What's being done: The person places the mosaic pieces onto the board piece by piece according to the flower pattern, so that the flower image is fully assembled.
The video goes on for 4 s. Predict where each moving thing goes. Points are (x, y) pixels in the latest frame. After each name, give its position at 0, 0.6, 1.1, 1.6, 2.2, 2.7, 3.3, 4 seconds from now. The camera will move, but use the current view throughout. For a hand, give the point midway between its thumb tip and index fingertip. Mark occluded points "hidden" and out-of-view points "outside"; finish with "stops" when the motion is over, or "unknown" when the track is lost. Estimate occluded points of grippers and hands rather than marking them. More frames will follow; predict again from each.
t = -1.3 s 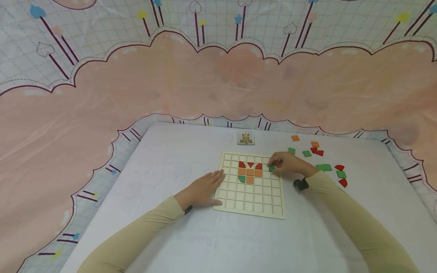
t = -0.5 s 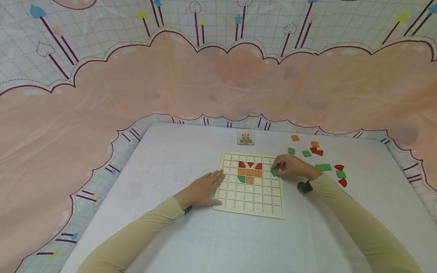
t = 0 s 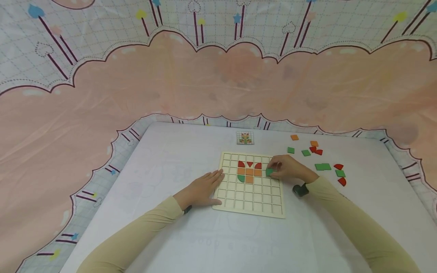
green quarter-circle tile: (270, 172) (259, 179) stops
right hand: (263, 173) (254, 181) (254, 181) (254, 181) (256, 181) (256, 180) (256, 181) (279, 159)

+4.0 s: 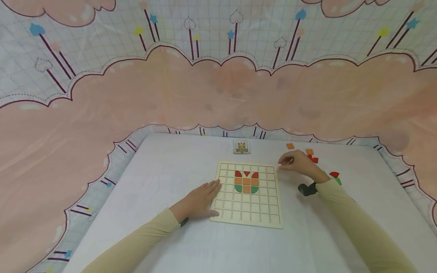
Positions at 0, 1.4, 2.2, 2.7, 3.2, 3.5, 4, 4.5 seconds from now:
green square tile: hidden (322, 174) (323, 174) (322, 172) (302, 172) (287, 174) (262, 185) (249, 194)
right hand: (275, 167) (314, 175) (317, 176) (315, 175) (296, 174) (282, 176) (256, 187) (244, 196)

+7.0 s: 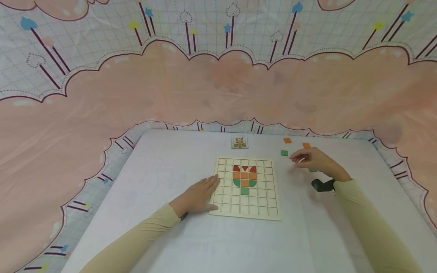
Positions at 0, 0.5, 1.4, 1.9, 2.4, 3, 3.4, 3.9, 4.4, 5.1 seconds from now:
red quarter-circle tile: (312, 154) (312, 154) (312, 154) (311, 156) (311, 157) (302, 158) (278, 173) (259, 189) (254, 192) (254, 192)
right hand: (287, 162) (308, 148) (308, 156) (307, 157) (307, 158) (299, 161) (275, 175) (254, 190) (250, 192) (250, 193)

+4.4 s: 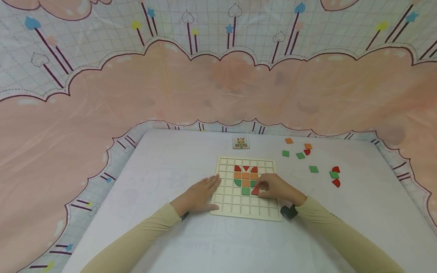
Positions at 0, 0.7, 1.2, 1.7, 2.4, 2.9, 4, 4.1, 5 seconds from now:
right hand: (251, 192) (251, 193) (250, 194) (251, 194) (297, 150) (304, 154) (303, 161) (305, 162) (300, 156)

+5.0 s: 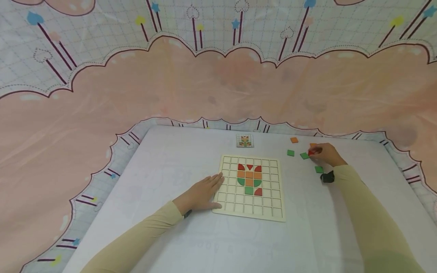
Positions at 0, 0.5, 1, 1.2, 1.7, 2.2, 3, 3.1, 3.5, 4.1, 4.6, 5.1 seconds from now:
red quarter-circle tile: (312, 152) (314, 158) (311, 160) (310, 163) (307, 164) (300, 165) (262, 178) (258, 180) (244, 188) (241, 190) stops
right hand: (305, 154) (307, 160) (306, 162) (305, 164) (302, 166) (296, 166) (256, 180) (253, 182) (239, 189) (236, 191) stops

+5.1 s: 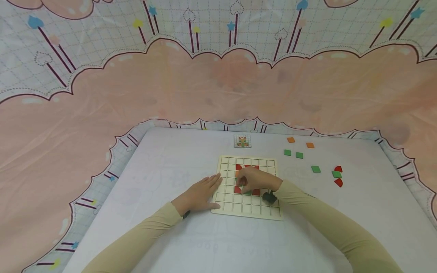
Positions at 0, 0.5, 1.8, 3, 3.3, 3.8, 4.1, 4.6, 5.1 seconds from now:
green square tile: (299, 155) (299, 155) (299, 155) (301, 158) (297, 157) (276, 171) (267, 187) (266, 193) (265, 191)
right hand: (234, 191) (240, 185) (296, 155) (296, 159) (293, 160) (272, 173) (263, 189) (262, 193) (261, 193)

